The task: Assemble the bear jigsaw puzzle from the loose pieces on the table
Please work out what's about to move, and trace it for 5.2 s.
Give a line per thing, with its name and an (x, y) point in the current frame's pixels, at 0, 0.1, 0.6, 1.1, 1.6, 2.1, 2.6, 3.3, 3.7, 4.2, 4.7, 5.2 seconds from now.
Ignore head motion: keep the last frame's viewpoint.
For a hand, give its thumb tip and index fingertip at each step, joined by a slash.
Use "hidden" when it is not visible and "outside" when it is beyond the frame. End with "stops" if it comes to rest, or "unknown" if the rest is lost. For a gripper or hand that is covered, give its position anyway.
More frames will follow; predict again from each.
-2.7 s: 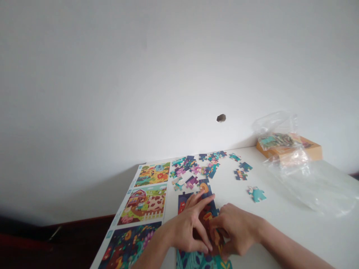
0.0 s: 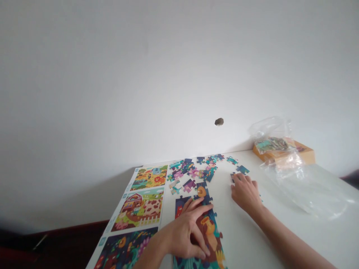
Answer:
navy puzzle piece with orange stripes: (236, 178) (231, 180) (224, 189) (221, 201) (220, 204) (217, 199) (217, 198) (218, 198) (218, 201) (218, 203) (219, 202) (218, 200)
left hand: (204, 265)/(212, 251) (205, 265)/(212, 251) (207, 245)/(213, 216) (206, 246)/(213, 217) (206, 245)/(213, 217) (202, 246)/(212, 220) (201, 245)/(211, 223) (202, 247)/(213, 214) (199, 253)/(212, 218) stops
right hand: (235, 185)/(233, 180) (233, 187)/(228, 182) (226, 194)/(218, 184) (220, 209)/(215, 197) (215, 213)/(221, 209) (212, 207)/(215, 203) (212, 205)/(212, 200) (216, 201)/(211, 196) (216, 210)/(212, 200) (214, 212)/(213, 201) (213, 210)/(213, 203) (219, 201)/(213, 199)

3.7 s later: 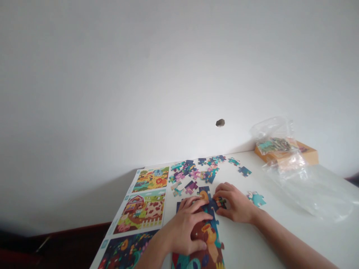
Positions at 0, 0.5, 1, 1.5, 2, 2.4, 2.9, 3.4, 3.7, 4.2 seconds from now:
left hand: (202, 256)/(215, 220) (202, 254)/(215, 220) (202, 255)/(216, 220) (202, 256)/(215, 220) (208, 257)/(216, 220) (214, 257)/(217, 219) (179, 198)/(182, 189) (177, 196)/(179, 189) (177, 195)/(178, 186) (180, 193)/(180, 189)
right hand: (219, 212)/(214, 202) (217, 214)/(215, 203) (215, 212)/(215, 205) (221, 203)/(215, 201) (219, 201)/(215, 205) (217, 204)/(213, 208) (224, 204)/(222, 211) (222, 205)/(217, 208) (220, 204)/(216, 208) (217, 226)/(206, 214)

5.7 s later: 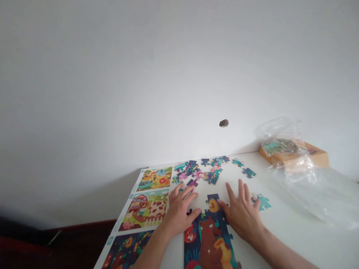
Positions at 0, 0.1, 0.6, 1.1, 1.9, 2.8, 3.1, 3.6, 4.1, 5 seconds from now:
navy puzzle piece with orange stripes: hidden hidden hidden (233, 217) (233, 217) (233, 217) (227, 210) stops
turquoise puzzle piece with white rabbit: (261, 202) (258, 196) (230, 182) (234, 180) (239, 177) stops
navy puzzle piece with teal and pink pattern: (213, 177) (213, 177) (213, 177) (223, 183) hidden hidden hidden hidden hidden hidden
green and orange puzzle piece: (206, 176) (206, 176) (206, 176) (206, 176) (206, 176) (209, 186) (215, 183) (221, 184) (222, 185) (220, 190)
left hand: (198, 210)/(198, 196) (198, 211)/(198, 196) (199, 224)/(205, 217) (194, 204)/(196, 195) (198, 212)/(200, 197) (200, 215)/(202, 199) (196, 209)/(199, 196) (195, 207)/(198, 196) (194, 207)/(197, 196) (205, 239)/(214, 218)
right hand: (221, 200)/(228, 185) (218, 199)/(226, 184) (214, 205)/(216, 190) (220, 192)/(220, 182) (216, 199)/(211, 184) (217, 198)/(210, 188) (224, 190)/(216, 186) (228, 188)/(221, 180) (233, 192)/(221, 181) (226, 193)/(228, 193)

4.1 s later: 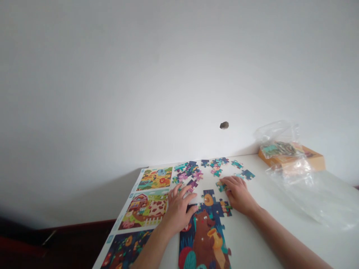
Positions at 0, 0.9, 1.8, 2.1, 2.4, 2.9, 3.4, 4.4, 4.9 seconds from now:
green and orange puzzle piece: (222, 185) (220, 190) outside (228, 236) (222, 186) (216, 188) (217, 179) (221, 180) (221, 180)
white and teal puzzle piece: hidden hidden hidden hidden (182, 189) hidden hidden (186, 187) (201, 191)
left hand: (194, 207)/(197, 196) (205, 238)/(213, 218) (204, 236)/(214, 219) (202, 238)/(214, 219) (207, 241)/(215, 219) (191, 200)/(195, 193) (181, 194)/(183, 184) (185, 192)/(183, 178) (194, 200)/(198, 185)
right hand: (232, 192)/(220, 181) (225, 193)/(227, 194) outside (230, 233)/(240, 241) (225, 186)/(225, 194) (224, 189)/(221, 183) (220, 192)/(213, 183) (220, 195)/(215, 187) (217, 211)/(205, 196)

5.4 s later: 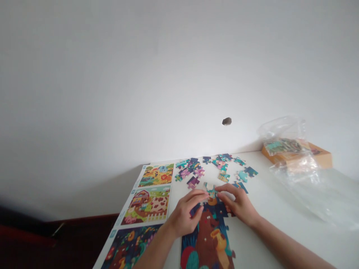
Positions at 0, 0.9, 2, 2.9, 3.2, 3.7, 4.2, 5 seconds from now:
white and teal puzzle piece: (211, 190) (219, 186) (233, 175) stops
purple puzzle piece: (193, 182) (193, 182) (193, 182) (196, 184) (197, 183) (197, 183) (197, 183) (203, 188)
left hand: (201, 207)/(210, 198) (204, 204)/(207, 191) (191, 196)/(192, 185) (193, 197)/(196, 187) (193, 198)/(196, 187) (195, 199)/(197, 187) (195, 199)/(197, 188) (200, 204)/(203, 192)
right hand: (219, 194)/(216, 192) (226, 184)/(225, 179) (217, 211)/(211, 197) (217, 221)/(209, 200) (218, 223)/(209, 201) (218, 223)/(209, 200) (218, 222)/(210, 200) (217, 219)/(210, 200)

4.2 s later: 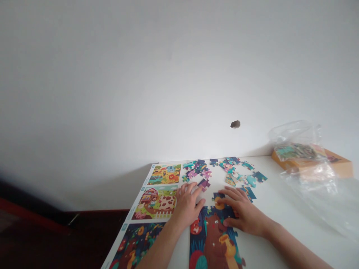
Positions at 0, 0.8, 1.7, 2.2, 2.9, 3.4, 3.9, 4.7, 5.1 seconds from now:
purple puzzle piece: (204, 185) (210, 189) (209, 185) (213, 186) (213, 185) (213, 184) (213, 187) stops
dark blue patterned puzzle piece: (200, 167) (200, 167) (200, 167) (200, 167) (201, 168) (208, 172) (206, 178) stops
left hand: (201, 200)/(204, 189) (206, 205)/(210, 194) (206, 204)/(209, 195) (205, 201)/(206, 189) (198, 194)/(197, 182) (198, 195)/(197, 183) (182, 197)/(195, 183) (188, 193)/(197, 185) (208, 213)/(213, 200)
right hand: (225, 225)/(216, 202) (224, 222)/(217, 202) (226, 206)/(222, 195) (224, 223)/(216, 204) (200, 184)/(198, 171) (210, 174)/(206, 169) (207, 174)/(205, 169) (209, 174)/(206, 170) (211, 175)/(205, 169)

